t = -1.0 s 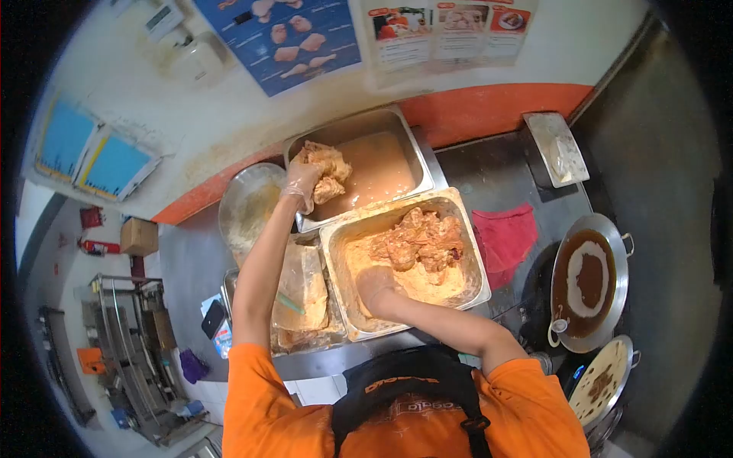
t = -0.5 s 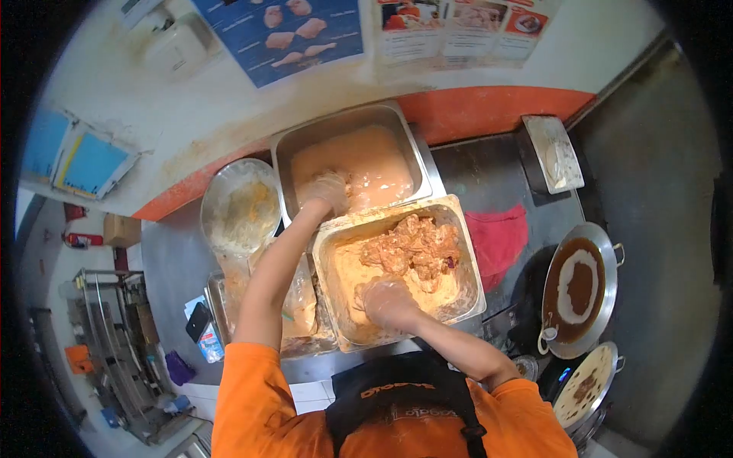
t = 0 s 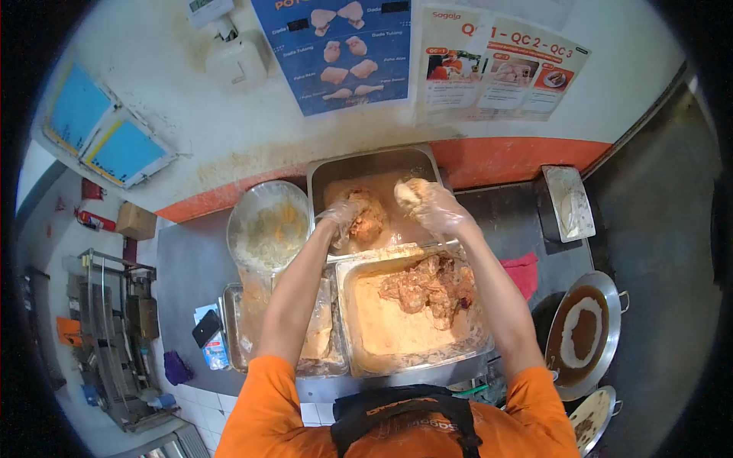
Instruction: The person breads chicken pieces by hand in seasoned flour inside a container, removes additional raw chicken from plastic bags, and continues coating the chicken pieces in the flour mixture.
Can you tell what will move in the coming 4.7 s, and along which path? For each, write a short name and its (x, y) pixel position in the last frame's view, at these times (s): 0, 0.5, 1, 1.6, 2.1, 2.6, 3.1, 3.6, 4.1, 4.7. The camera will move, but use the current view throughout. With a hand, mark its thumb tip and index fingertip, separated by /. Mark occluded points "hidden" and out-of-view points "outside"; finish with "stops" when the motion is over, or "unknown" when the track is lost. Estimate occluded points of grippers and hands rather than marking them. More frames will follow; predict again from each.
bunch of battered chicken pieces: (365, 218) (351, 186) (359, 201) (411, 302) hidden hidden hidden hidden hidden hidden
flour-coated chicken piece: (409, 195) (402, 210) (415, 206) (441, 289) hidden hidden hidden hidden hidden hidden
clear plastic bag of seasoned flour: (318, 324) (318, 324) (318, 324) (318, 324) (318, 324) (301, 330) (269, 323) (382, 308) (428, 288) (425, 311)
left hand: (367, 204)/(360, 203) (336, 170)/(353, 167) (350, 181)/(370, 177) (416, 327)/(412, 284) (321, 365)/(309, 339) (295, 361)/(279, 345) (302, 372)/(298, 356) (322, 363)/(319, 337) (427, 362)/(421, 324) (379, 326)/(375, 303)
right hand: (413, 208)/(408, 189) (406, 216)/(406, 213) (421, 222)/(424, 193) (449, 307)/(449, 300) (373, 303)/(372, 276) (293, 315)/(299, 303) (269, 346)/(277, 321) (458, 322)/(452, 304) (458, 309)/(452, 299) (477, 300)/(469, 289)

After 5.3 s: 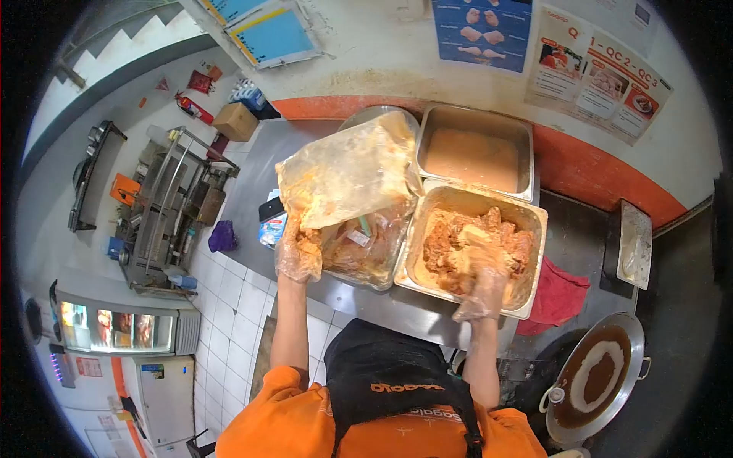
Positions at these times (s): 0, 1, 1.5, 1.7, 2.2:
clear plastic bag of seasoned flour: (349, 172) (341, 218) (356, 215) (364, 234) (368, 243)
small green knife: (365, 226) (343, 187) (337, 151) stops
marinade-stained plastic bag: (357, 247) (357, 247) (357, 247) (357, 247) (380, 205)
left hand: (298, 210)/(307, 203) (291, 245)/(292, 221) (301, 217)/(296, 189) (331, 224)/(332, 205) (367, 231)/(369, 216)
right hand: (471, 265)/(475, 254) (365, 188)/(377, 185) (381, 206)/(390, 200) (356, 245)/(378, 237) (359, 242)/(370, 233)

